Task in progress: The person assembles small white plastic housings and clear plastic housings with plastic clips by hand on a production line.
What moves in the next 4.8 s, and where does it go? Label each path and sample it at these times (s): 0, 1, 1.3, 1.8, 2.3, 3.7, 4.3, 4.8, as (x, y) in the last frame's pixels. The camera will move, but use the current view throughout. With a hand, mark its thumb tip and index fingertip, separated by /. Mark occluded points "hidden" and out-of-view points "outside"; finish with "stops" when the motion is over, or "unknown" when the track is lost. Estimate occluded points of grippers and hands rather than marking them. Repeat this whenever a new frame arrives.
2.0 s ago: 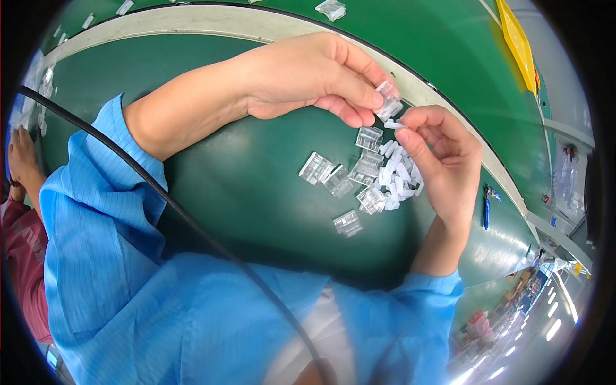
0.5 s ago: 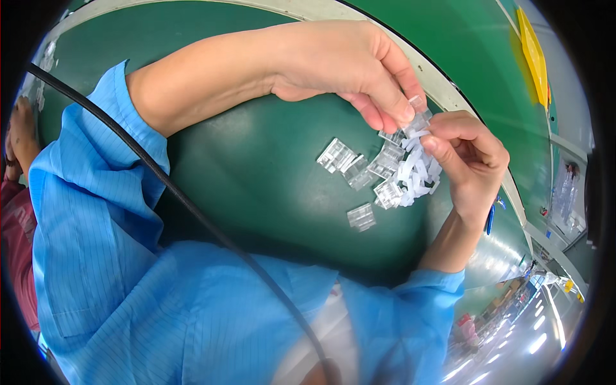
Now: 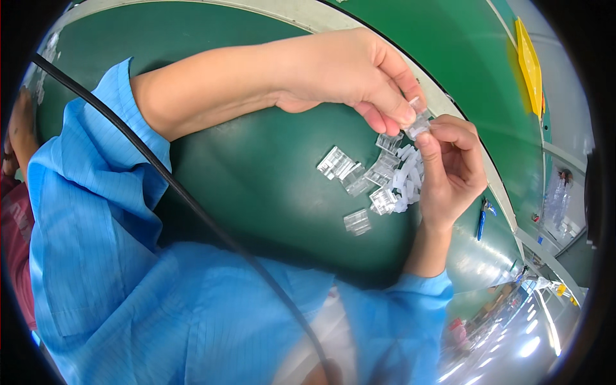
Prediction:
clear plastic housing: (417, 120) (415, 115) (413, 72) (389, 9) hidden hidden hidden hidden
clear plastic housing: (389, 142) (389, 142) (389, 142) (396, 138) (406, 94) (419, 119) (425, 112) (430, 102)
small white plastic clip: (420, 130) (420, 122) (416, 79) hidden hidden hidden hidden hidden
small white plastic clip: hidden hidden (420, 126) (420, 126) hidden (417, 137) (429, 124) (432, 109)
left hand: (413, 122)/(412, 118) (418, 118)/(419, 119) (408, 74)/(410, 69) (385, 134)/(396, 121) (395, 96)/(412, 86) (416, 115)/(415, 111) (422, 109)/(425, 103) (425, 100)/(430, 97)
right hand: (416, 135)/(432, 132) (410, 133)/(430, 120) (436, 119)/(440, 104) (428, 130)/(432, 116) (441, 118)/(443, 106) (423, 146)/(430, 136) (424, 130)/(438, 134) (419, 130)/(438, 114)

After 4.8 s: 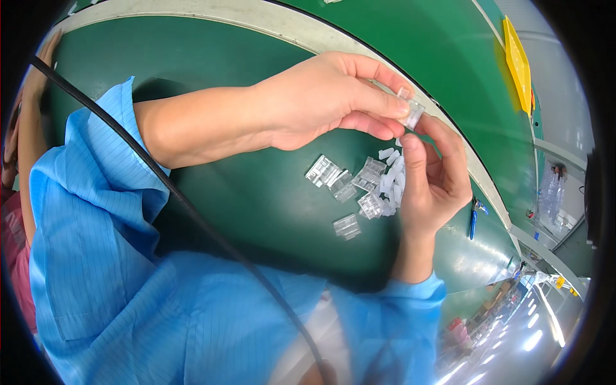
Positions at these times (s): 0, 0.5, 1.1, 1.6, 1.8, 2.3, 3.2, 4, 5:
clear plastic housing: (410, 109) (413, 109) (373, 36) (373, 36) (373, 36) (373, 36) (373, 36) (373, 36) hidden
clear plastic housing: (322, 171) (322, 171) (320, 180) (386, 113) (392, 91) (401, 113) (405, 118) (407, 122) (384, 46)
small white plastic clip: hidden hidden (399, 137) (398, 121) (418, 120) (412, 125) (410, 133) (412, 131) hidden
left hand: (407, 107)/(413, 104) (405, 115)/(410, 108) (315, 187)/(330, 173) (387, 107)/(387, 107) (392, 91)/(399, 95) (399, 115)/(405, 113) (406, 119)/(409, 117) (407, 122)/(412, 121) (388, 64)/(391, 51)
right hand: (403, 135)/(422, 120) (398, 134)/(417, 110) (412, 144)/(418, 136) (404, 131)/(406, 115) (411, 129)/(414, 113) (416, 134)/(421, 122) (408, 139)/(423, 135) (410, 141)/(423, 137) (416, 139)/(419, 125)

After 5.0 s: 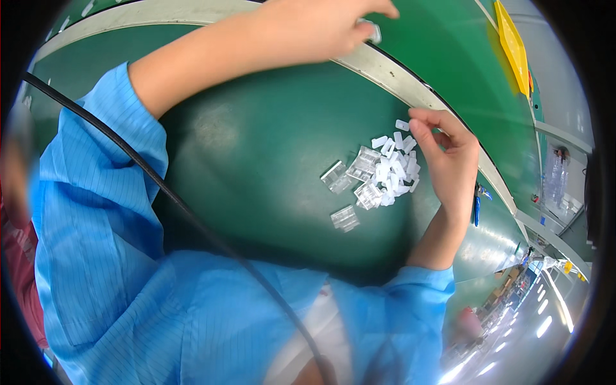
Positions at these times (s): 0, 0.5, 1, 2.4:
clear plastic housing: (371, 32) (361, 20) stops
clear plastic housing: (361, 168) (362, 128) hidden (392, 106)
left hand: (376, 50)/(378, 37) (351, 116)/(350, 105) (346, 115)/(357, 98) (389, 102)/(394, 100)
right hand: (413, 125)/(415, 111) (397, 137)/(403, 127) (407, 121)/(410, 111) (408, 132)/(412, 116)

